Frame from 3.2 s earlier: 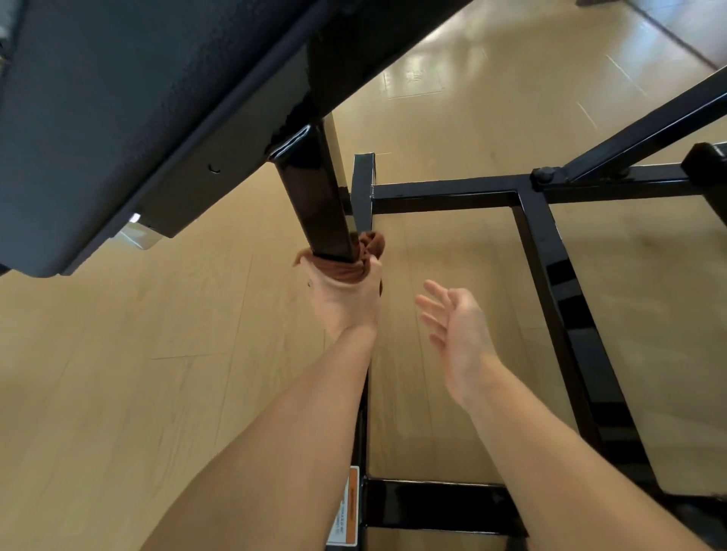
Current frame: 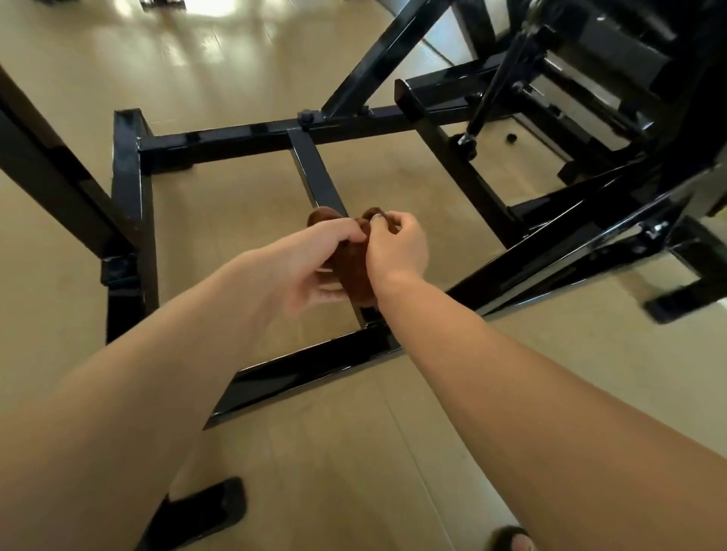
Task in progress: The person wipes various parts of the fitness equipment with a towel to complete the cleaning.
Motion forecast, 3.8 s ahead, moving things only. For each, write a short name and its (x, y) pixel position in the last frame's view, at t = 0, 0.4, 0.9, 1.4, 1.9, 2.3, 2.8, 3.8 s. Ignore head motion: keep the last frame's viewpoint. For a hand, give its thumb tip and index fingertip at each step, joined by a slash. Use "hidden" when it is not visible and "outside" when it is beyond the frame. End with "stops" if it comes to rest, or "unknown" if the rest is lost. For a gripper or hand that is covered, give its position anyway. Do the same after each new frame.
brown towel: (353, 256) (333, 240) (420, 166) (484, 169) (490, 181) (478, 167) (441, 121) (490, 173)
left hand: (370, 233)/(363, 236) (349, 212)/(331, 209) (439, 160)/(426, 146) (483, 179)/(484, 157) (476, 200)/(495, 182) (467, 191)/(478, 173) (441, 126)/(446, 108) (478, 187)/(492, 175)
right hand: (380, 213)/(378, 214) (366, 199)/(351, 201) (445, 169)/(452, 157) (481, 235)/(484, 202) (483, 237)/(497, 210) (481, 236)/(500, 207) (481, 237)/(502, 177) (480, 238)/(491, 212)

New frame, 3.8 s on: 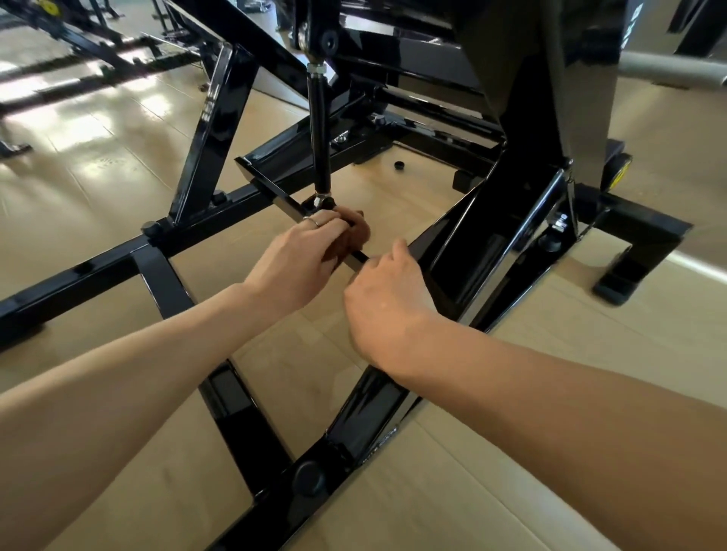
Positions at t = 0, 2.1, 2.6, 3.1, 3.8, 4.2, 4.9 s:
brown towel: (348, 233) (419, 256) outside hidden hidden hidden hidden
right hand: (364, 317)/(367, 278) (436, 285)/(426, 278) outside/(658, 109) unknown

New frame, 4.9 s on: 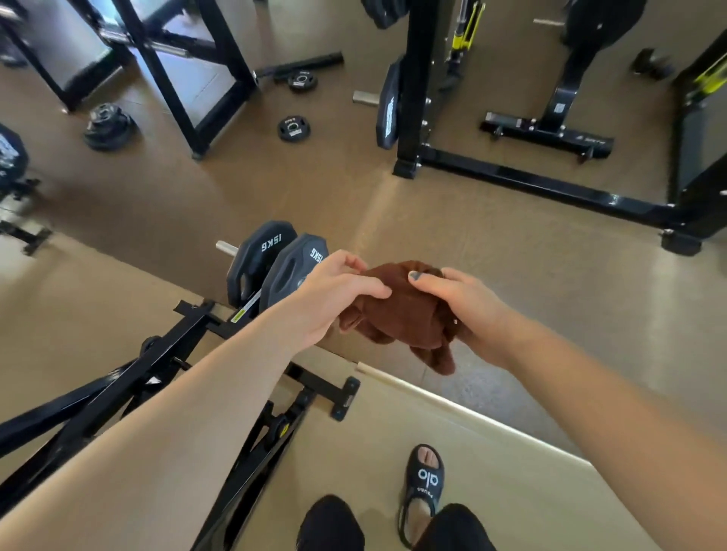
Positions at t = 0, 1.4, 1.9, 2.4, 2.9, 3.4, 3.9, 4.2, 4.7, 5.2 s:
brown towel: (403, 311) outside outside outside outside outside outside outside outside outside
left hand: (390, 292)/(373, 275) outside outside outside outside outside outside outside outside outside
right hand: (406, 277)/(406, 284) outside outside outside outside outside outside outside outside outside

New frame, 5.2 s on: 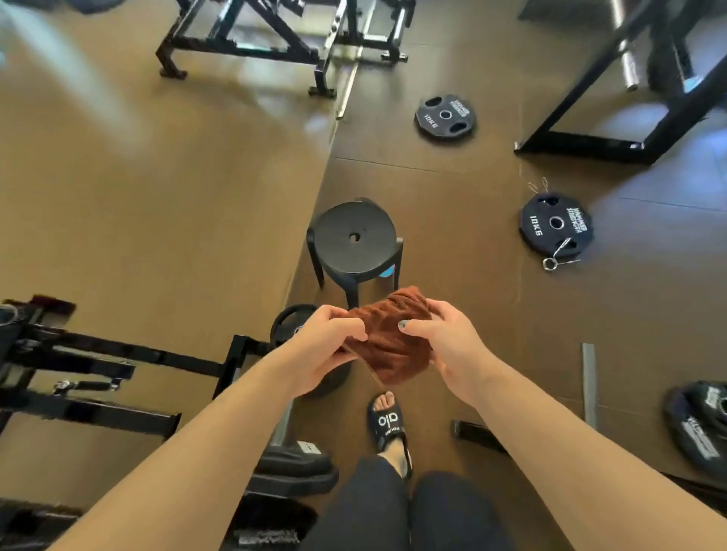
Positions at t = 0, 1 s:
brown towel: (390, 335) (357, 234)
left hand: (368, 332)/(358, 318) (344, 240)/(339, 232)
right hand: (395, 319)/(408, 300) (358, 229)/(365, 219)

